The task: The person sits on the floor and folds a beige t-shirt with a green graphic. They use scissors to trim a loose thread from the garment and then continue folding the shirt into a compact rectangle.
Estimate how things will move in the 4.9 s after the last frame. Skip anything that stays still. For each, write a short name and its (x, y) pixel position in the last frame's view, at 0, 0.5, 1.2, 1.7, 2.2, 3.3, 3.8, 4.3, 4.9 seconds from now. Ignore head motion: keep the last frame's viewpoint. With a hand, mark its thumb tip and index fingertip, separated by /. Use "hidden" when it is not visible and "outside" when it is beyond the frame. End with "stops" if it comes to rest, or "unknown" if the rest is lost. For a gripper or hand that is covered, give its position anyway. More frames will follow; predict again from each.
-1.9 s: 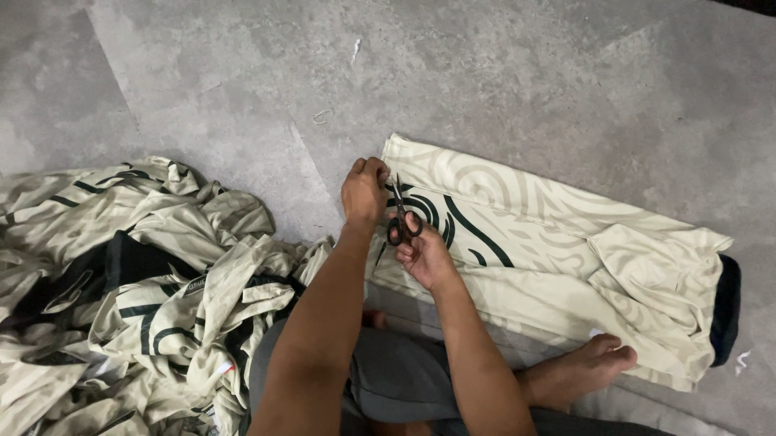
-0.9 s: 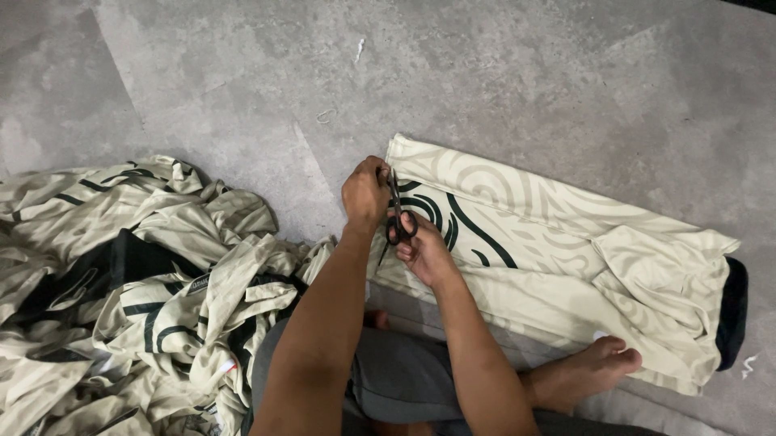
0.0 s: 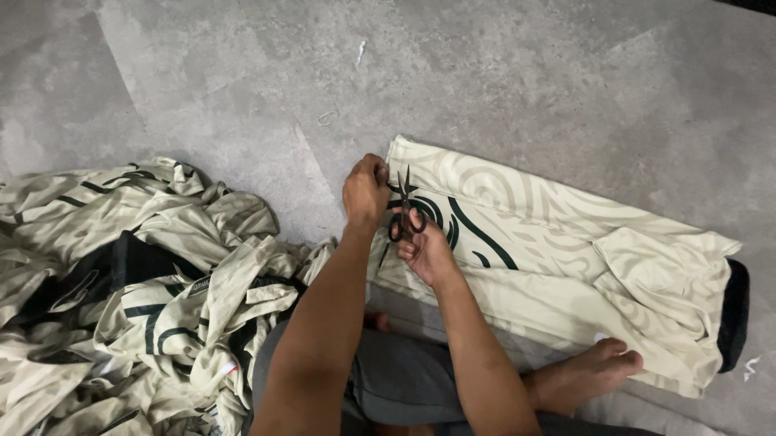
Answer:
black-handled scissors: (405, 208) (416, 205) (421, 211) (420, 218) (422, 222) outside outside stops
beige t-shirt with green graphic: (557, 263) (554, 260) (549, 264) (549, 264) (549, 264) (549, 264) (563, 264) (551, 254) (547, 250)
left hand: (381, 171)/(381, 171) (407, 158)/(392, 154) (396, 170)/(400, 145) (390, 201)/(371, 154) (369, 184)/(342, 152) (608, 310)/(608, 300) (492, 287)/(490, 256) (452, 263)/(457, 241) (451, 254)/(447, 241)
right hand: (409, 207)/(396, 210) (421, 208)/(406, 207) (423, 211)/(407, 209) (423, 216)/(411, 214) (411, 226)/(413, 215) (730, 415)/(742, 417) (703, 371)/(719, 361) (729, 363)/(720, 352) (693, 360)/(691, 353)

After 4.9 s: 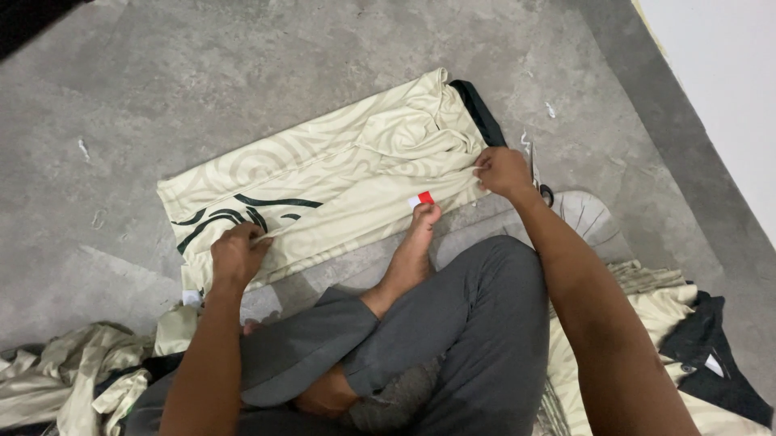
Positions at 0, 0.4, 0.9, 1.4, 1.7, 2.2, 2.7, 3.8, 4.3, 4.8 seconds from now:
beige t-shirt with green graphic: (333, 183) (334, 182) (333, 181) (335, 183) (336, 182) (358, 176) (357, 178) (347, 191) (352, 190) (345, 192)
left hand: (271, 242)/(260, 235) (265, 235)/(254, 230) (306, 262)/(293, 261) (310, 260)/(290, 263) (297, 260)/(280, 262) (221, 269)/(216, 246) (208, 260)/(196, 245) (249, 238)/(236, 233) (220, 212)/(217, 208) (210, 212)/(193, 208)
right hand: (478, 175)/(476, 171) (472, 168)/(474, 163) (502, 178)/(503, 175) (490, 179)/(496, 173) (482, 185)/(486, 177) (494, 177)/(504, 171) (498, 179)/(504, 178) (496, 164)/(496, 155) (456, 131)/(450, 120) (461, 144)/(461, 140)

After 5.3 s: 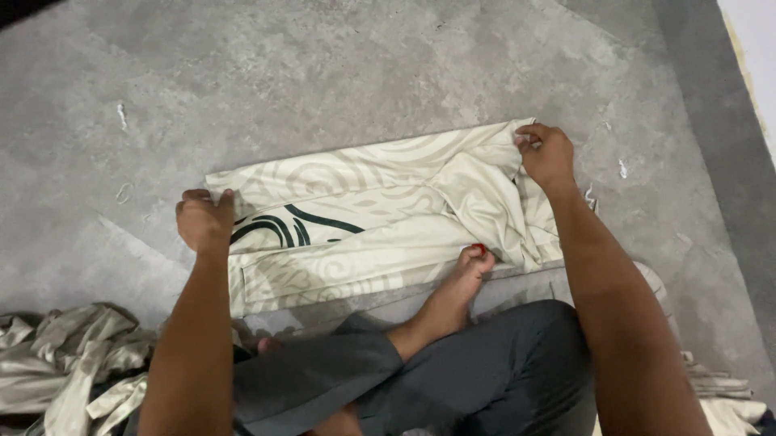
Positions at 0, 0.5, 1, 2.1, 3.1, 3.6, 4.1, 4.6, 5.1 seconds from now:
beige t-shirt with green graphic: (388, 218) (389, 221) (389, 222) (396, 221) (399, 221) (390, 226) (390, 226) (390, 226) (399, 231)
left hand: (229, 196)/(204, 200) (214, 191)/(211, 189) (223, 197)/(219, 191) (281, 202)/(240, 175) (259, 214)/(255, 216) (297, 221)/(280, 185) (293, 212)/(245, 180) (440, 235)/(441, 225) (472, 204)/(454, 203)
right hand: (519, 140)/(518, 131) (530, 145)/(527, 128) (537, 140)/(548, 121) (481, 171)/(509, 134) (425, 186)/(421, 185) (415, 201)/(408, 174) (431, 191)/(421, 161) (496, 240)/(505, 195) (506, 198)/(502, 175)

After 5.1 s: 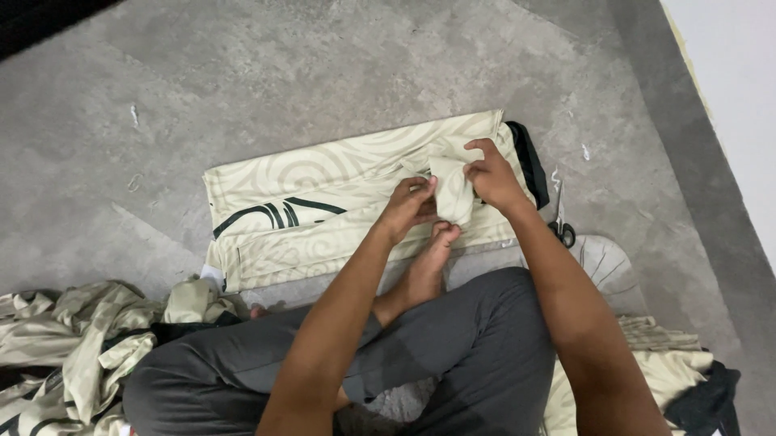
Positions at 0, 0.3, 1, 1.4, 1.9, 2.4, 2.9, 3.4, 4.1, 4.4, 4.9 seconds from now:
beige t-shirt with green graphic: (373, 201) (375, 200) (371, 200) (367, 198) (368, 198) (370, 199) (368, 198) (370, 197) (372, 199) (380, 197) (403, 186)
left hand: (437, 175)/(427, 180) (442, 188)/(437, 190) (345, 207)/(345, 215) (318, 206)/(304, 185) (261, 206)/(240, 182) (226, 190)/(202, 181) (212, 191)/(184, 184) (224, 197)/(229, 189) (263, 188)/(241, 170) (258, 192)/(239, 172) (276, 192)/(256, 187)
right hand: (469, 171)/(465, 150) (463, 168)/(461, 133) (460, 168)/(452, 160) (456, 160)/(457, 154) (461, 141)/(467, 125) (471, 142)/(476, 138) (473, 133)/(482, 116) (450, 151)/(472, 130) (412, 165)/(421, 128) (410, 177)/(423, 141) (435, 165)/(451, 124)

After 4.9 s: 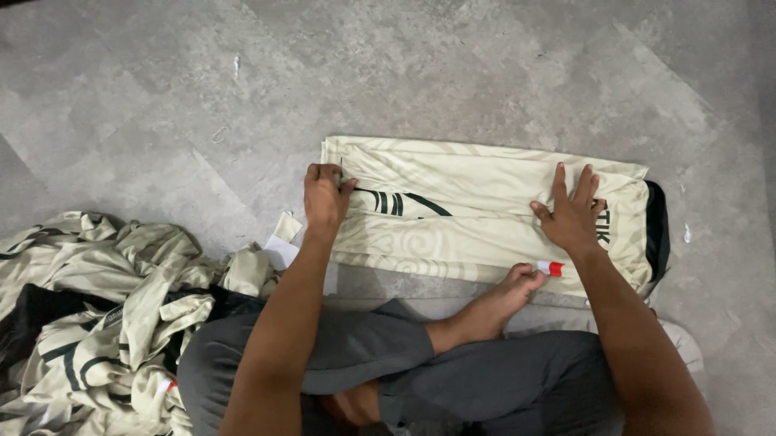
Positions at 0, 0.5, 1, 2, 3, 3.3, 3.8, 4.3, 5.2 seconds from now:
left hand: (356, 183)/(338, 173) (341, 180)/(331, 160) (342, 182)/(330, 156) (337, 170)/(317, 160) (385, 196)/(369, 160) (388, 208)/(357, 172) (352, 192)/(317, 174) (352, 199)/(327, 194) (344, 194)/(331, 191)
right hand: (530, 203)/(560, 166) (528, 201)/(566, 164) (528, 200)/(567, 164) (507, 206)/(518, 174) (484, 221)/(497, 185) (490, 221)/(500, 181) (489, 223)/(498, 189) (546, 199)/(567, 171) (548, 195)/(565, 178)

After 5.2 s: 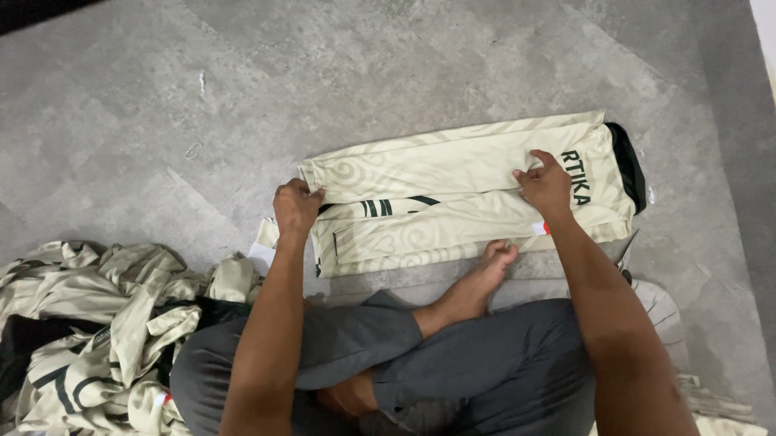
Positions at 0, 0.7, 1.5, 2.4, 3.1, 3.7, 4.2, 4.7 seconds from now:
beige t-shirt with green graphic: (470, 197) (473, 196) (473, 196) (458, 194) (468, 197) (475, 190) (480, 189) (485, 189)
left hand: (322, 194)/(309, 192) (358, 200)/(334, 169) (335, 187)/(316, 178) (322, 180)/(339, 177) (339, 181)/(345, 176) (351, 169)/(350, 151) (358, 163)/(355, 153) (361, 162)/(356, 152)
right hand: (518, 174)/(532, 155) (470, 189)/(470, 160) (486, 177)/(495, 148) (336, 265)/(362, 243) (362, 257)/(366, 246) (378, 254)/(389, 234) (387, 253)/(377, 247) (391, 255)/(382, 251)

